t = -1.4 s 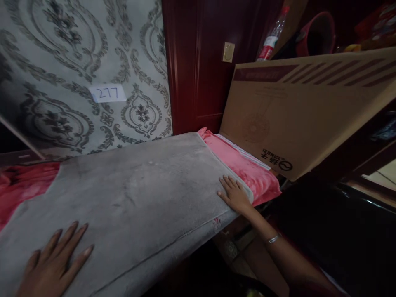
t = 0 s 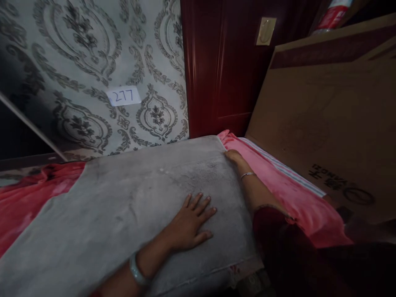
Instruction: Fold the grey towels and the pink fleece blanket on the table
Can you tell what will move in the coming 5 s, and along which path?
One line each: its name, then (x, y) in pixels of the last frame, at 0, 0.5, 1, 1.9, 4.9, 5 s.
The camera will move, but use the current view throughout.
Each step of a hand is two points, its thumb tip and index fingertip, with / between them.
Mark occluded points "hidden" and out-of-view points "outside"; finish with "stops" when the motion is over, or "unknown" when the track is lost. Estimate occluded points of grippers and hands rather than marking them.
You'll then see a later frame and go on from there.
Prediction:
small grey striped towel: hidden hidden hidden hidden (20, 285) (53, 257)
left hand: (210, 238)/(217, 211) (209, 238)/(218, 211) (197, 211)/(198, 192) (178, 197)/(171, 183) (17, 246)/(36, 237) (77, 227)/(90, 219)

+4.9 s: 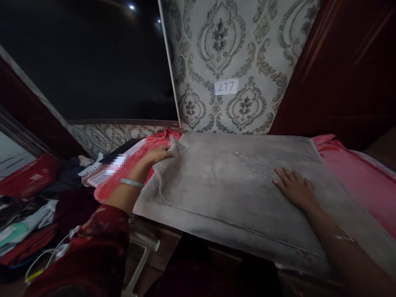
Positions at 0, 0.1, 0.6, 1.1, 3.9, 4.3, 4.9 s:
small grey striped towel: (170, 172) (184, 166) (205, 173) (208, 177) (227, 182) (228, 181) (232, 177)
left hand: (172, 154)/(175, 155) (194, 157)/(197, 157) (221, 181)/(222, 178) (197, 169)/(200, 167) unknown
right hand: (274, 179)/(275, 170) (274, 179)/(274, 169) (269, 175)/(268, 167) (218, 168)/(222, 171) (251, 187)/(255, 172) (252, 186)/(256, 171) (251, 201)/(248, 183)

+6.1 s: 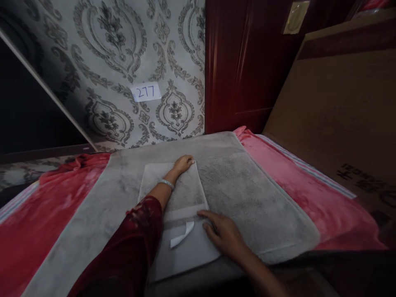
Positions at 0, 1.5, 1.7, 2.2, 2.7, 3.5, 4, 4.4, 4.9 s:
small grey striped towel: (178, 213) (167, 224) (168, 217) stops
left hand: (194, 161)/(194, 161) (172, 211)/(172, 190) (179, 251)/(177, 215) (165, 233)/(170, 213) (160, 185)/(162, 174) unknown
right hand: (206, 225)/(197, 213) (173, 178)/(174, 166) (175, 180)/(177, 169) (174, 182)/(175, 170) (149, 243)/(148, 214) (290, 198)/(284, 190) (282, 199)/(286, 196) (284, 201)/(286, 197) (283, 203)/(284, 204)

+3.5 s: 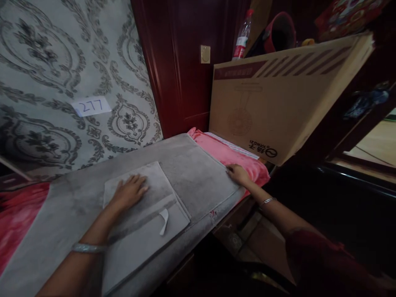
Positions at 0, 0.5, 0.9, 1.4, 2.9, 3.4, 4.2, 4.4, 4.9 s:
small grey striped towel: (141, 216) (141, 216) (141, 216) (141, 216) (159, 198) (156, 205) (152, 205) (153, 209) (151, 211)
right hand: (228, 171)/(225, 168) (225, 174)/(227, 172) (226, 175)/(227, 172) (224, 175)/(225, 176) (170, 229)/(148, 221) (162, 244)/(144, 238) (153, 249)/(136, 248) (151, 254)/(135, 254) (147, 253)/(135, 250)

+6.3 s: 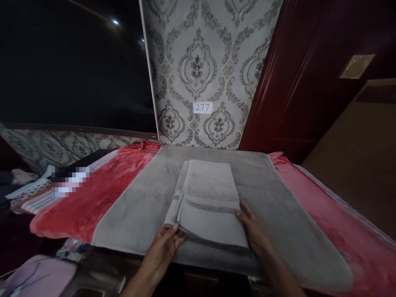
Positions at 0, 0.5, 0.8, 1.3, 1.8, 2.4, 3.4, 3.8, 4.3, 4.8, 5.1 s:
small grey striped towel: (207, 200) (202, 204) (164, 231) (154, 237) (197, 195) (203, 200) stops
left hand: (179, 224)/(181, 214) (188, 217)/(184, 207) (131, 234)/(130, 225) (116, 233)/(117, 225) unknown
right hand: (236, 210)/(236, 200) (232, 206)/(229, 198) (219, 190)/(219, 189) (190, 195)/(192, 195) (236, 188)/(234, 186) (199, 195)/(200, 182) (204, 201)/(208, 185) (200, 207)/(205, 190) (223, 188)/(227, 177) (227, 191)/(229, 180) (229, 189)/(234, 179)

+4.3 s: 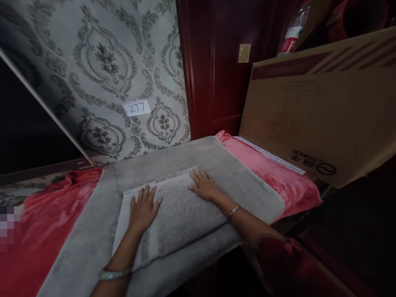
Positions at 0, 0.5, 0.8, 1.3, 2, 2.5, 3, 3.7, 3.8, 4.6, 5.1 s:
small grey striped towel: (170, 216) (170, 216) (170, 219) (170, 219) (111, 181) (163, 233) (152, 228) (145, 222) (163, 229) (167, 228) (167, 228)
left hand: (157, 199)/(154, 188) (141, 203)/(133, 195) (133, 204)/(126, 198) (139, 199)/(130, 198) (59, 183)/(41, 177) (146, 296)/(163, 276) (119, 277)/(136, 253) (165, 270)/(181, 244) (188, 264)/(198, 245) (187, 254)/(188, 223) (187, 257)/(188, 224)
right hand: (188, 187)/(189, 174) (193, 188)/(192, 176) (195, 185)/(196, 172) (193, 177)/(194, 171) (188, 141)/(188, 130) (212, 184)/(209, 183) (195, 170)/(196, 159) (180, 158)/(181, 146) (186, 169)/(186, 161) (171, 197)/(164, 189) (179, 179)/(177, 172)

